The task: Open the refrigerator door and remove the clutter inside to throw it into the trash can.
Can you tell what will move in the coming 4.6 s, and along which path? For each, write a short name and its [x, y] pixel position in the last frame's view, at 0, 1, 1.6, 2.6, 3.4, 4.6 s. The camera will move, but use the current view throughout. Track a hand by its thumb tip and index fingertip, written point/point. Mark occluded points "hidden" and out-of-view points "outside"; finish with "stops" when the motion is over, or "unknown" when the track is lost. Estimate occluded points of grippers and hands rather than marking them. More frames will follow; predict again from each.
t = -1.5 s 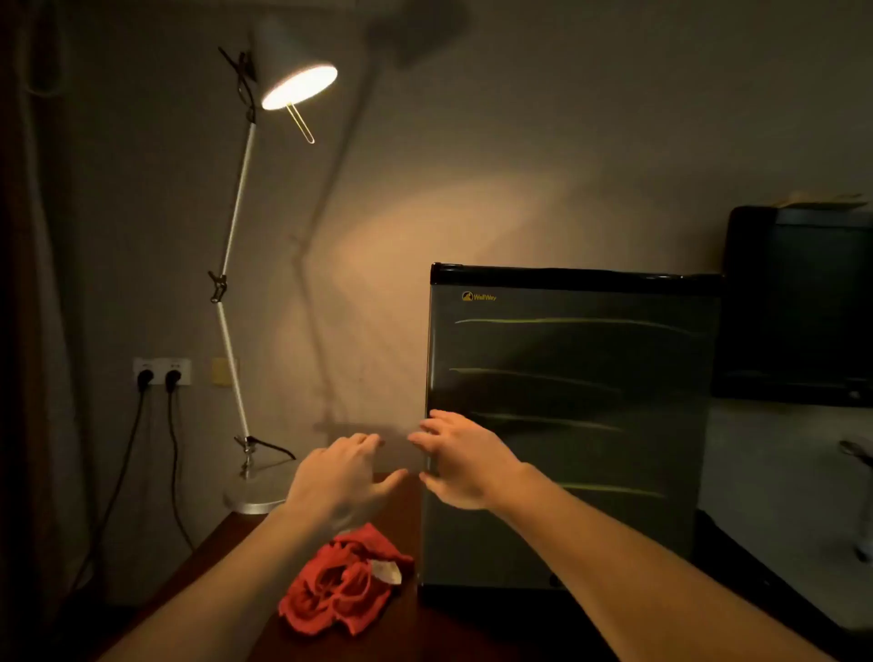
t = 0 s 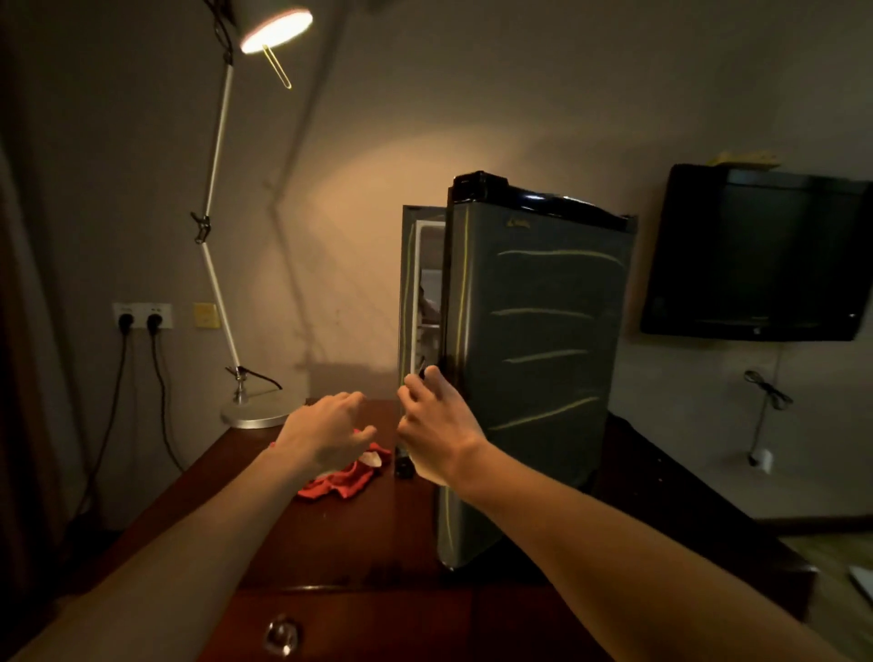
black mini fridge door: [532, 369] [719, 393] [755, 373] [732, 376] stops
crumpled white tissue: hidden [639, 464] [639, 464] [729, 439] outside outside
crumpled white tissue: hidden [673, 477] [673, 477] [810, 434] outside outside
left hand: [377, 422]/[367, 397] [570, 492]/[559, 446] [688, 496]/[683, 452] [707, 435]/[702, 437] outside outside
right hand: [408, 439]/[415, 422] [594, 562]/[632, 482] [775, 499]/[788, 471] [829, 452]/[823, 450] outside outside

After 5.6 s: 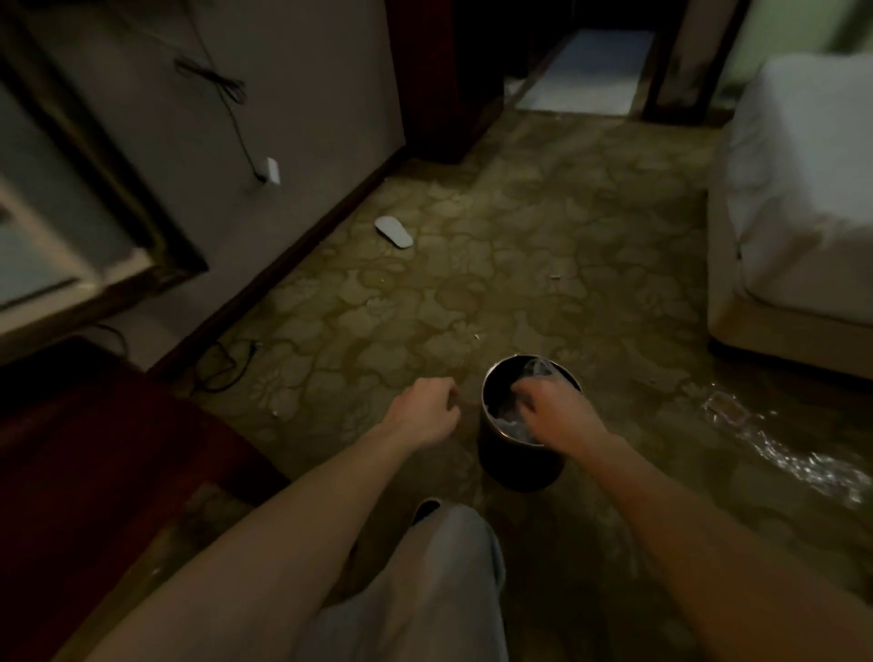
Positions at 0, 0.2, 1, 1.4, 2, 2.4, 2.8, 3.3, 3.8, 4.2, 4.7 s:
crumpled white tissue: hidden hidden hidden hidden hidden hidden [239, 321] [503, 383] [504, 413] stops
left hand: [456, 404]/[456, 392] [396, 403]/[398, 387] outside unknown
right hand: [522, 398]/[512, 393] [464, 387]/[453, 370] outside unknown

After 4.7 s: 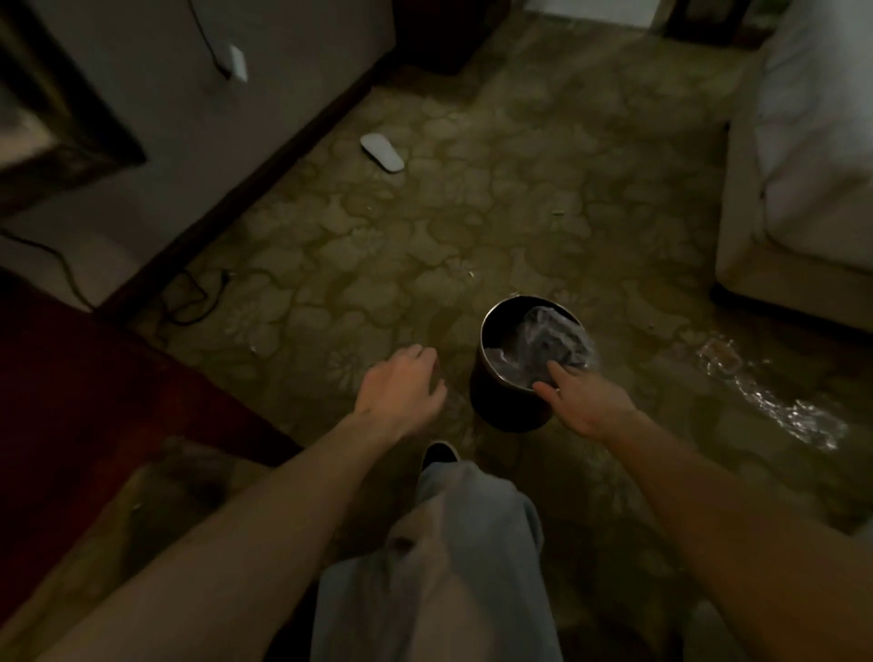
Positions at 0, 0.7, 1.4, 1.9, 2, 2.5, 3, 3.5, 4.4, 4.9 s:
clear plastic bag: hidden hidden hidden hidden hidden hidden hidden hidden [132, 432] [488, 307]
yellow snack packet: outside outside outside outside outside outside outside hidden [320, 380] [544, 356]
left hand: [446, 378]/[439, 367] outside unknown
right hand: [539, 382]/[553, 359] [77, 373]/[118, 260] unknown

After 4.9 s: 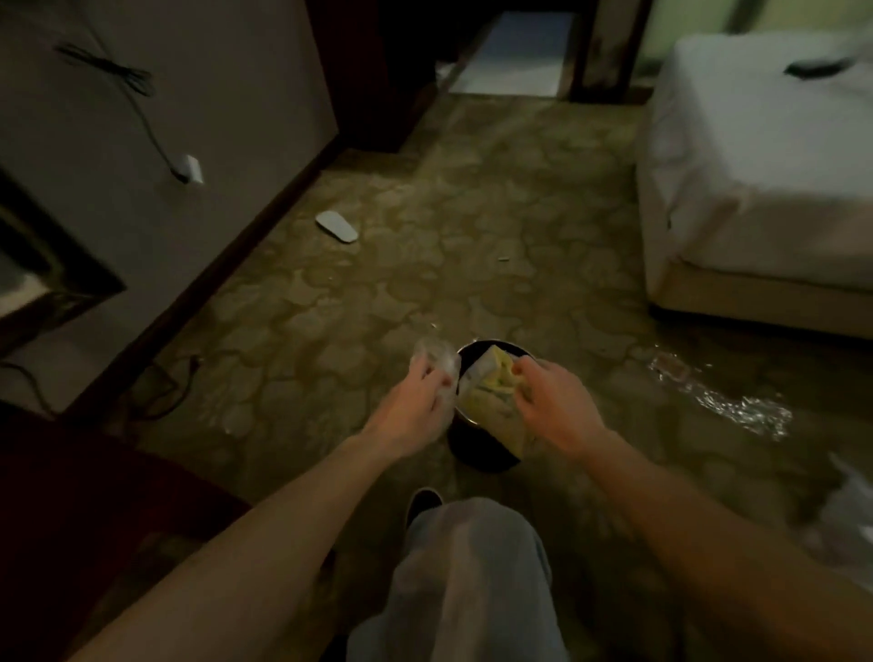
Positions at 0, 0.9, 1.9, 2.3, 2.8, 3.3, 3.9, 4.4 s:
clear plastic bag: [434, 362] [467, 370] hidden hidden hidden hidden hidden hidden
left hand: [445, 391]/[451, 383] [488, 403]/[486, 388] [382, 416]/[370, 377] [83, 491]/[59, 410] unknown
right hand: [517, 388]/[512, 370] [494, 394]/[493, 388] [402, 403]/[399, 354] [89, 500]/[96, 379] unknown

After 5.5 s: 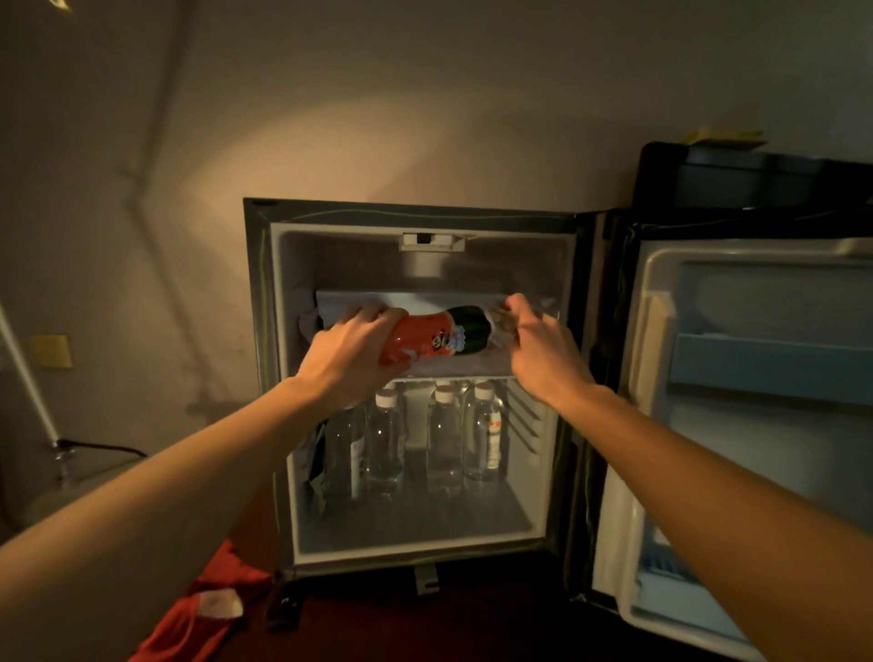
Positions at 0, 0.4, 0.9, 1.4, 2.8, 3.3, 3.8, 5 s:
orange-labelled soda bottle: [423, 337] [480, 395] [737, 599] outside outside outside outside hidden
small shiny clear wrapper: [502, 325] [582, 381] outside outside outside outside hidden hidden
left hand: [413, 361]/[405, 311] [477, 451]/[464, 373] outside/[721, 571] outside outside outside outside [593, 621]/[552, 542]
right hand: [518, 340]/[502, 308] [582, 405]/[585, 370] outside outside outside outside outside [620, 633]/[623, 538]

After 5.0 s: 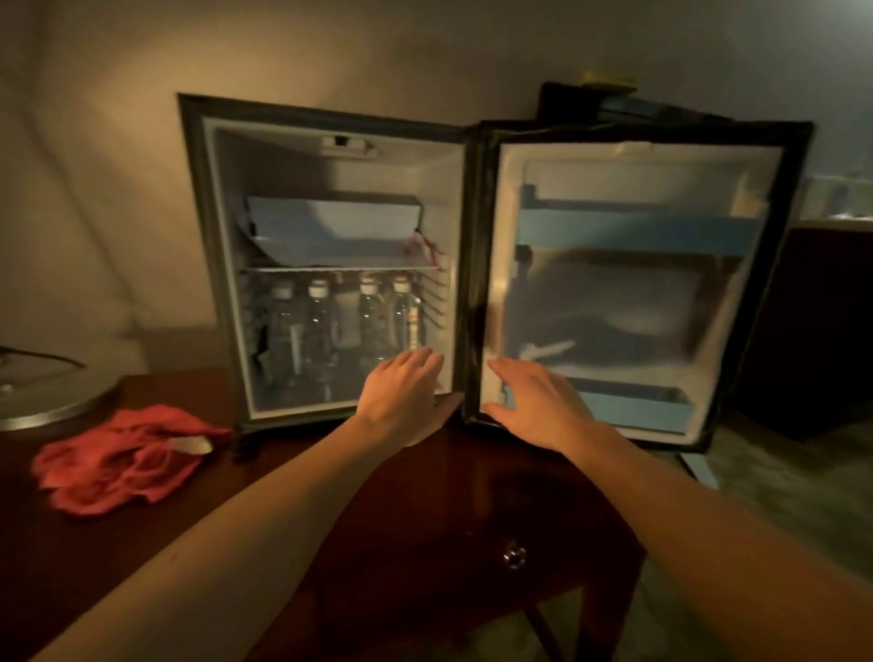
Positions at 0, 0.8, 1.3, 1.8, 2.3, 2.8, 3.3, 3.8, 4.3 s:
pink and white wrapper sheet: [348, 251] [348, 251] [348, 251] [348, 251] [348, 251] [358, 267] [362, 269] [376, 306] [459, 420]
left hand: [463, 393]/[442, 358] [366, 368]/[348, 344] [325, 362]/[309, 332] [313, 289]/[301, 256] [304, 281]/[296, 260] [274, 282]/[291, 252] [264, 268]/[272, 246] [279, 319]/[281, 279] [445, 421]/[454, 386]
right hand: [482, 402]/[490, 353] [418, 386]/[448, 349] [369, 368]/[387, 319] [353, 275]/[361, 235] [333, 276]/[343, 273] [318, 272]/[332, 264] [333, 258]/[324, 252] [395, 311]/[392, 307] [474, 407]/[472, 399]

